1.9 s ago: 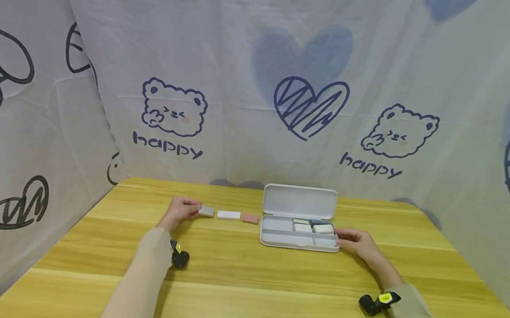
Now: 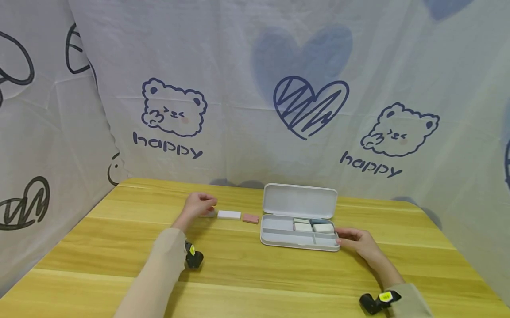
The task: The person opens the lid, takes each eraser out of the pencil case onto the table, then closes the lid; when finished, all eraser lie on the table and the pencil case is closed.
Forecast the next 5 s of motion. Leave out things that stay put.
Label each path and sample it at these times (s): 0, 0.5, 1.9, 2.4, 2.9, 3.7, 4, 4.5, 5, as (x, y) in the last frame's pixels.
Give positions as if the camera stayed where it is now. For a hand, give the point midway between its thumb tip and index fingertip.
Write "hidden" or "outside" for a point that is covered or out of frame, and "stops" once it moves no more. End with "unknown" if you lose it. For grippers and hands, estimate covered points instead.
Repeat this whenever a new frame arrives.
left hand: (217, 198) (235, 198) (286, 210) (292, 218) (293, 224) (291, 226) (291, 225) (292, 222) (296, 220)

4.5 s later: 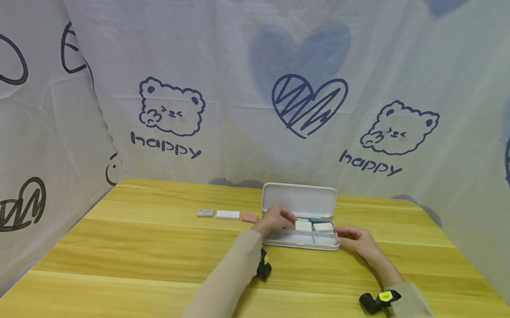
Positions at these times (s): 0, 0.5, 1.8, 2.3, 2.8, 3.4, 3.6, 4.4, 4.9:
white eraser: (303, 225) (304, 225) (301, 220) (287, 215) (271, 212) (257, 215) (255, 217) (250, 225) (249, 225)
left hand: (292, 222) (295, 220) (292, 211) (280, 206) (264, 204) (251, 207) (248, 209) (244, 217) (241, 221)

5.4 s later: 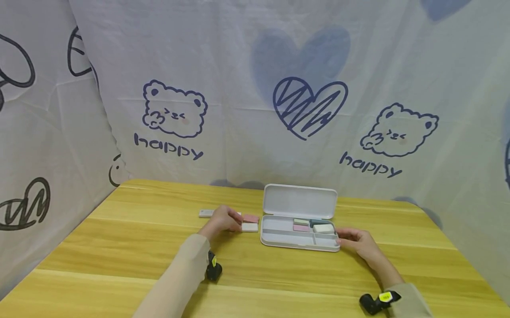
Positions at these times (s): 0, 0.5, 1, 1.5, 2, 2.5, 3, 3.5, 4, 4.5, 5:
left hand: (241, 222) (246, 216) (262, 213) (277, 213) (289, 217) (289, 222) (290, 224) (290, 226) (291, 226) (293, 225) (296, 226)

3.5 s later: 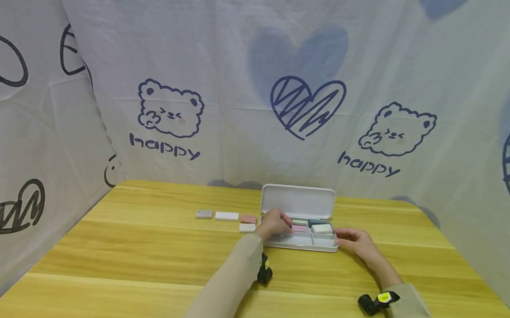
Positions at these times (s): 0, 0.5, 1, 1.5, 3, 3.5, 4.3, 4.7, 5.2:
lilac-pink eraser: (300, 229) (301, 229) (302, 229) (304, 229) (301, 225) (293, 223) (279, 222) (269, 216) (250, 211)
left hand: (288, 226) (289, 226) (291, 225) (294, 226) (294, 219) (287, 219) (272, 214) (262, 210) (244, 206)

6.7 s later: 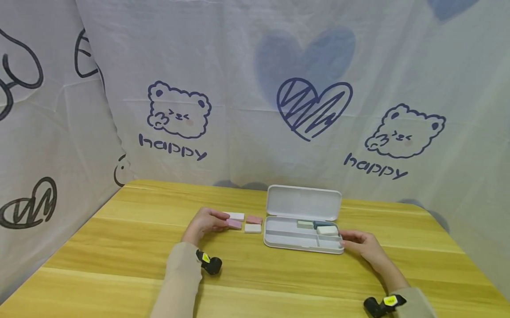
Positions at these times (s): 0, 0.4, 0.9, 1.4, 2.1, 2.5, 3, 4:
left hand: (229, 218) (227, 217) (225, 213) (234, 210) (260, 207) (276, 206) (289, 211) (295, 221)

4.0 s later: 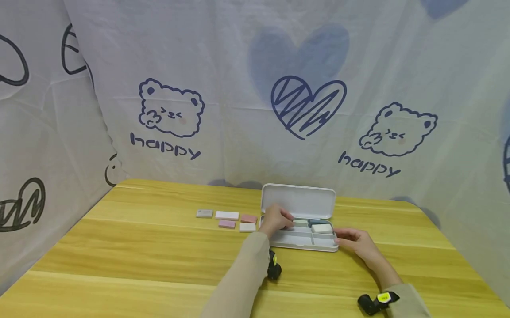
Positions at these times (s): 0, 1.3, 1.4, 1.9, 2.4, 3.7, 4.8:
pale green eraser: (300, 223) (301, 224) (301, 224) (300, 223) (298, 222) (283, 216) (248, 216)
left hand: (290, 220) (290, 220) (290, 220) (291, 218) (290, 215) (276, 207) (242, 208)

